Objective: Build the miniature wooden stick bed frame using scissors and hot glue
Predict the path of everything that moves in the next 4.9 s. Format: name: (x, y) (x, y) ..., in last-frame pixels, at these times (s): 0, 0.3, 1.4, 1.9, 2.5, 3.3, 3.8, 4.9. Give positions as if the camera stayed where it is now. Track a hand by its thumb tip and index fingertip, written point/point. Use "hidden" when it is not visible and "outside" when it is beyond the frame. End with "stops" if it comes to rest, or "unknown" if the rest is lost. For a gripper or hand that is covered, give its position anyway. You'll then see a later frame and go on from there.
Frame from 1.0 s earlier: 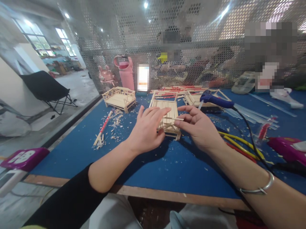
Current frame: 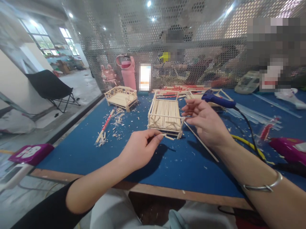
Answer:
short wooden stick piece: (168, 137) (171, 140) (193, 105) hidden hidden (196, 104) hidden hidden
left hand: (162, 136)/(164, 141) (171, 141)/(173, 149) (174, 138)/(166, 140) (167, 143)/(163, 145) (172, 157)/(171, 161) (150, 144)/(156, 148) (158, 149)/(159, 145) (142, 146)/(149, 121)
right hand: (187, 118)/(190, 103) (173, 144)/(179, 155) (195, 102)/(197, 102) unknown

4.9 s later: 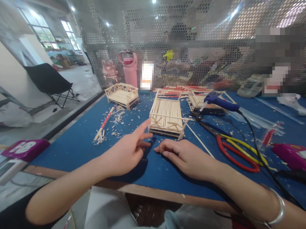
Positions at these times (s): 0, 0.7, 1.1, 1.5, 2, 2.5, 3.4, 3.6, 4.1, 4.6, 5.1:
left hand: (141, 146)/(150, 121) (157, 102)/(160, 104) (159, 114)/(171, 107) (168, 128)/(178, 106) (173, 127)/(182, 103) (172, 125)/(180, 101) (171, 120)/(179, 99) (170, 120)/(179, 99) (171, 120)/(179, 98) (171, 120)/(179, 98) (168, 121)/(179, 97)
right hand: (164, 152)/(158, 155) (186, 122)/(186, 120) (188, 113)/(188, 112) (181, 115)/(181, 114) (179, 119)/(180, 112) (179, 120)/(178, 116) (179, 129)/(177, 113) (175, 129)/(175, 117) (177, 122)/(178, 115) (177, 129)/(177, 110) (178, 121)/(180, 109)

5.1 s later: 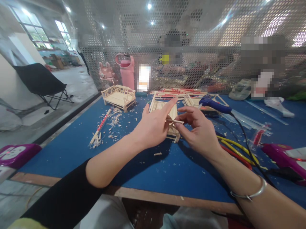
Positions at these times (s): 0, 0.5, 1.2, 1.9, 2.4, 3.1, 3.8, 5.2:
left hand: (166, 124)/(177, 100) (170, 125)/(180, 101) (168, 123)/(178, 98) (169, 126)/(181, 101) (155, 110)/(164, 98) (141, 96)/(144, 92) (132, 105)/(140, 102) (133, 104)/(141, 102)
right hand: (176, 124)/(177, 112) (176, 124)/(178, 110) (175, 124)/(177, 111) (175, 124)/(178, 109) (175, 126)/(179, 108) (197, 111)/(196, 105) (187, 118)/(183, 117) (174, 132)/(177, 113)

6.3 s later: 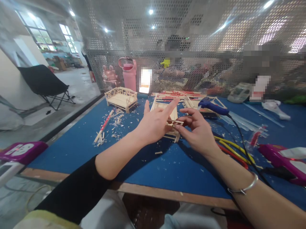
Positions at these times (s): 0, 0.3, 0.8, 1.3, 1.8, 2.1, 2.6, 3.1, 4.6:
left hand: (173, 125)/(178, 99) (171, 125)/(177, 98) (174, 125)/(179, 99) (172, 126)/(182, 103) (170, 116)/(175, 95) (145, 98)/(146, 92) (128, 93)/(133, 96) (136, 90)/(138, 84) (171, 126)/(179, 103)
right hand: (175, 126)/(179, 112) (175, 125)/(179, 112) (174, 125)/(180, 113) (175, 125)/(180, 113) (175, 125)/(180, 112) (176, 128)/(179, 114) (186, 127)/(189, 110) (187, 120)/(190, 111) (175, 125)/(179, 113)

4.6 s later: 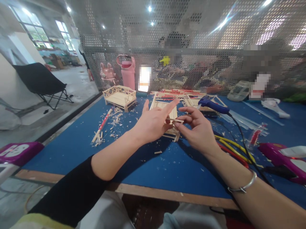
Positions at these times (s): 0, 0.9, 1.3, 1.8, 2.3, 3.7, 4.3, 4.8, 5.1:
left hand: (170, 125)/(179, 101) (170, 124)/(179, 101) (170, 124)/(178, 101) (172, 123)/(179, 101) (173, 123)/(178, 100) (136, 99)/(139, 100) (137, 104)/(140, 100) (139, 107)/(144, 105) (131, 99)/(137, 98)
right hand: (175, 124)/(179, 111) (174, 123)/(178, 111) (175, 123)/(179, 111) (174, 125)/(178, 111) (175, 125)/(177, 112) (180, 126)/(184, 110) (174, 127)/(179, 111) (180, 126)/(183, 109) (196, 113)/(197, 105)

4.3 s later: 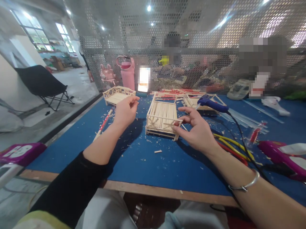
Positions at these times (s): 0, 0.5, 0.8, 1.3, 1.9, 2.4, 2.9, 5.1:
miniature wooden stick bed frame: (163, 116) (163, 116) (163, 116) (163, 116) (163, 116) (163, 116) (163, 116) (154, 118)
blue hot glue gun: (212, 104) (212, 104) (212, 104) (212, 104) (212, 104) (212, 104) (211, 105) (210, 146)
left hand: (136, 104)/(140, 100) (139, 107)/(144, 105) (131, 100)/(137, 99) (130, 105)/(136, 97) (172, 181)/(167, 149) (168, 180)/(171, 175) (142, 99)/(148, 96) (145, 117)/(151, 112)
right hand: (173, 126)/(178, 110) (179, 125)/(182, 108) (195, 112)/(196, 105) (196, 110)/(196, 106) (173, 194)/(160, 197) (191, 207)/(199, 226) (211, 113)/(211, 98) (208, 158)/(201, 142)

